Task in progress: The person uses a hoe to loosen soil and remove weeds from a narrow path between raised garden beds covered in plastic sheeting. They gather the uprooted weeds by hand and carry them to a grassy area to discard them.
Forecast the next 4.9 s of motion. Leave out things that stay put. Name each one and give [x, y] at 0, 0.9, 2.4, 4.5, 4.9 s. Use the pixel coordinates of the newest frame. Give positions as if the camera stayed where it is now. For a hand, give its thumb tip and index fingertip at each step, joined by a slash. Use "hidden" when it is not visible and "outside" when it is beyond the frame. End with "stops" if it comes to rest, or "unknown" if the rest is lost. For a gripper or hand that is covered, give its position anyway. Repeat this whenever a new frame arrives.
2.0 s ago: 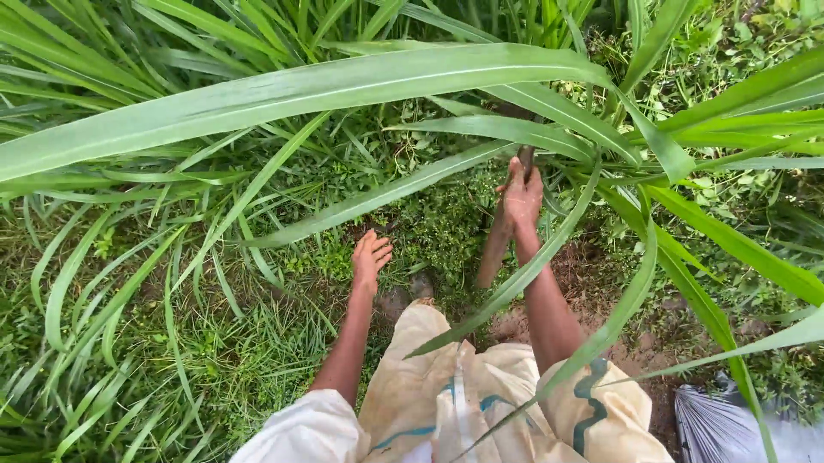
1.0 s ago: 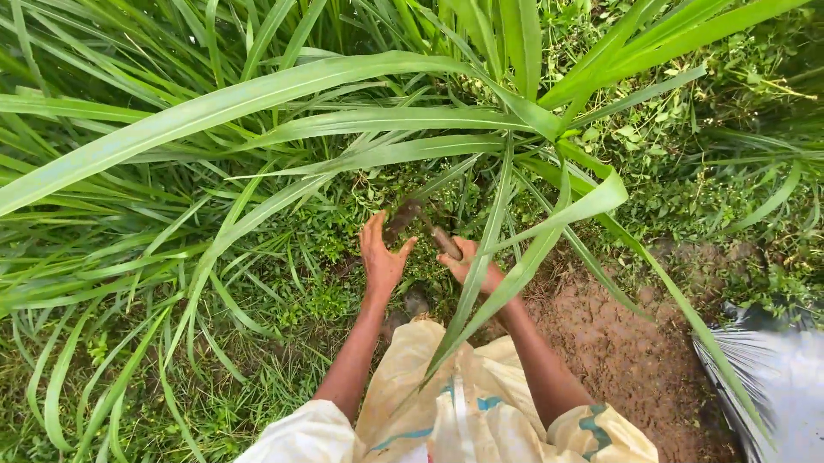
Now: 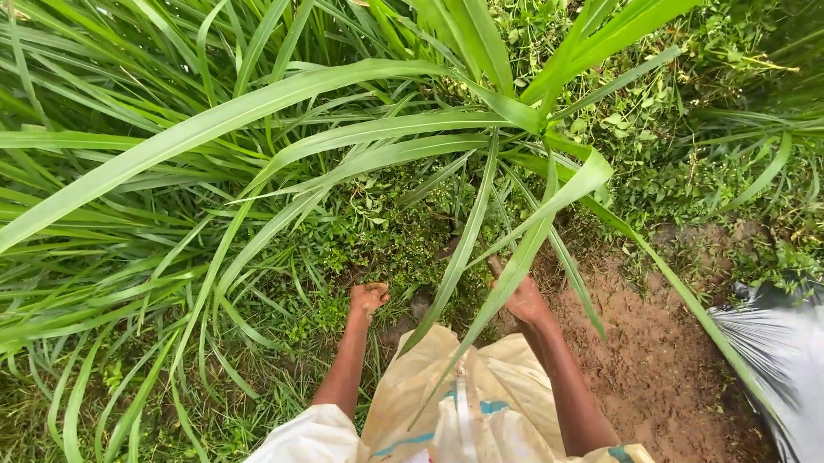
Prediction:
small hand hoe with wooden handle: [491, 262] [596, 328] outside hidden outside
left hand: [386, 282]/[384, 282] [479, 305]/[470, 298] outside outside outside
right hand: [505, 277]/[501, 279] [588, 339]/[596, 343] [802, 406]/[802, 411] unknown

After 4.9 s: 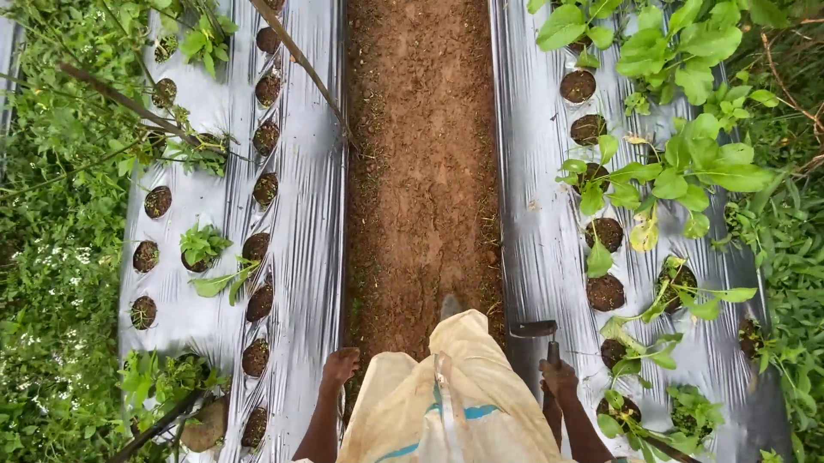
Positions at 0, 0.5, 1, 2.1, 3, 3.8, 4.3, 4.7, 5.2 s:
small hand hoe with wooden handle: [554, 360] [513, 212] [524, 159] outside outside outside outside outside outside
left hand: [358, 351]/[360, 350] [351, 294]/[350, 297] [354, 133]/[355, 143] outside/[354, 10] outside outside outside outside outside
right hand: [540, 364]/[540, 372] [502, 206]/[505, 213] [511, 161]/[513, 173] outside outside outside outside outside outside

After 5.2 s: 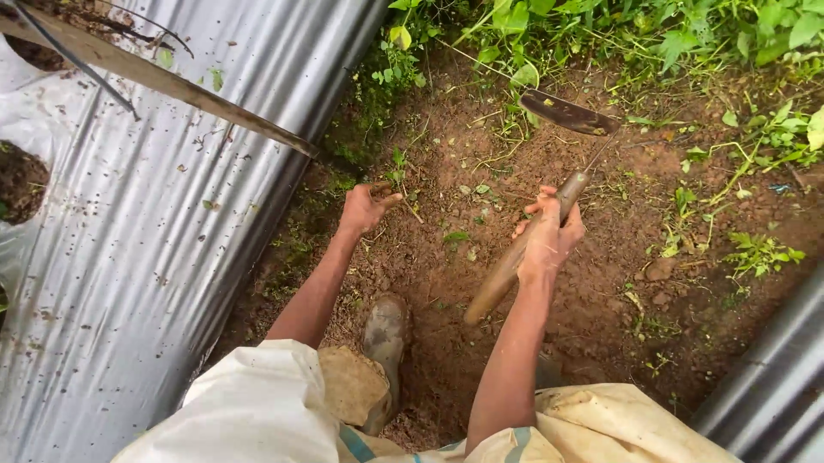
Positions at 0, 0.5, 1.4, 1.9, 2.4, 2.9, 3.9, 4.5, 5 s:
small hand hoe with wooden handle: [561, 201] [557, 214] [540, 218] [528, 269] [530, 250] [521, 267] [596, 266] [567, 263] [617, 274]
left hand: [401, 203]/[391, 202] [367, 252]/[372, 242] [437, 180]/[432, 169] [444, 158]/[441, 149] [462, 165]/[478, 150] [469, 196]/[493, 177] [473, 187]/[467, 181] [508, 205]/[513, 196] [505, 204]/[515, 197]
right hand: [544, 196]/[545, 190] [541, 207]/[540, 204] [522, 218]/[521, 216] [518, 282]/[529, 267] [509, 251]/[515, 244] [503, 277]/[511, 271] [581, 252]/[579, 253] [560, 260]/[566, 262] [604, 259]/[611, 260]

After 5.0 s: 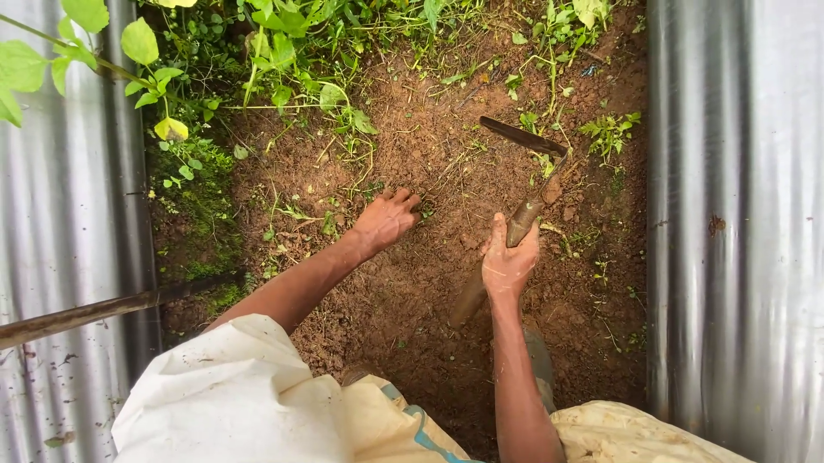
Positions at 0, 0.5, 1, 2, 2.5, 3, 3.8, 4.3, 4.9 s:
small hand hoe with wooden handle: [519, 224] [524, 218] [515, 204] [509, 221] [466, 229] [403, 251] [454, 241] [456, 246] [436, 255]
left hand: [395, 218]/[399, 206] [376, 218]/[386, 205] [344, 231]/[352, 212] [412, 220]/[397, 222] [404, 190]/[407, 181] [392, 175]/[399, 151] [363, 188]/[369, 179] [367, 206]/[377, 186] [350, 200]/[349, 206]
right hand: [500, 218]/[506, 214] [501, 208]/[501, 215] [496, 193]/[500, 195] [497, 208]/[497, 215] [456, 223]/[455, 227] [391, 248]/[389, 252] [438, 232]/[438, 238] [443, 232]/[443, 238] [422, 240]/[418, 247]

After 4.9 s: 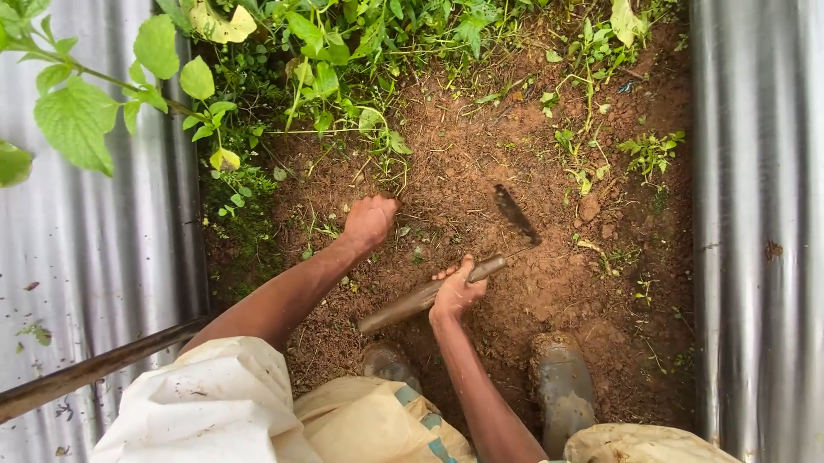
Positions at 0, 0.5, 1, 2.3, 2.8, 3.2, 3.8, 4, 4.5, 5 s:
small hand hoe with wooden handle: [474, 273] [442, 242] [493, 248] [449, 246] [457, 241] [458, 234] [446, 241] [459, 232] [472, 224] [458, 243]
left hand: [386, 217]/[384, 223] [337, 214]/[336, 206] [387, 220]/[382, 211] [377, 229]/[369, 227] [388, 222]/[393, 227] [338, 206]/[350, 212] [336, 201]/[345, 201] [335, 208]/[342, 207] [330, 206]/[340, 201] [352, 222]/[348, 222]
right hand: [459, 258]/[455, 264] [426, 242]/[425, 243] [479, 261]/[481, 262] [434, 253]/[438, 253] [444, 247]/[446, 248] [444, 242]/[447, 245] [444, 243]/[445, 243] [444, 239]/[448, 239] [453, 232]/[455, 230] [449, 262]/[458, 246]

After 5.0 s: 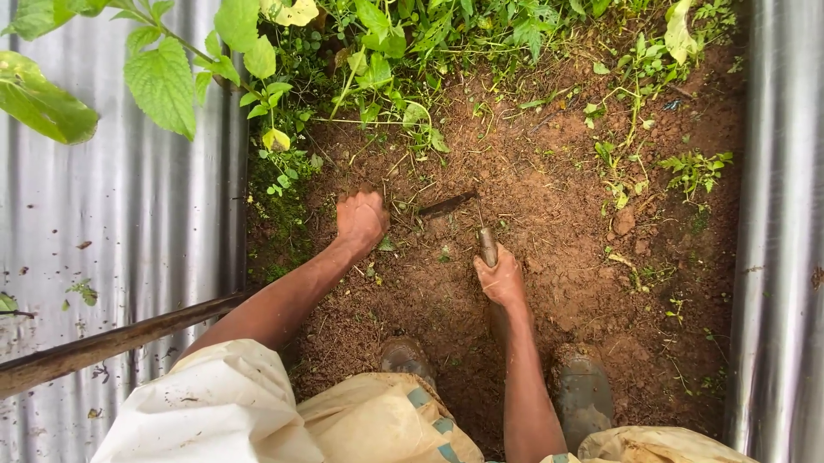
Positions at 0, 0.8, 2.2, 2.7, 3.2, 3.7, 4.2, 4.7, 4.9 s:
small hand hoe with wooden handle: [489, 248] [550, 253] [532, 280] [542, 271] [550, 274] [593, 263] [503, 257] [466, 253] [473, 254]
left hand: [383, 218]/[379, 217] [399, 227]/[407, 217] [459, 249]/[455, 233] [446, 241]/[447, 234] [422, 205]/[421, 208] [425, 205]/[428, 208] [392, 202]/[386, 199] [427, 214]/[434, 171] [433, 211]/[441, 190]
right hand: [479, 266]/[489, 251] [537, 268]/[537, 260] [520, 285]/[523, 287] [525, 277]/[528, 278] [532, 285]/[536, 287] [567, 258]/[569, 261] [484, 248]/[484, 251] [452, 265]/[456, 259] [468, 274]/[477, 253]

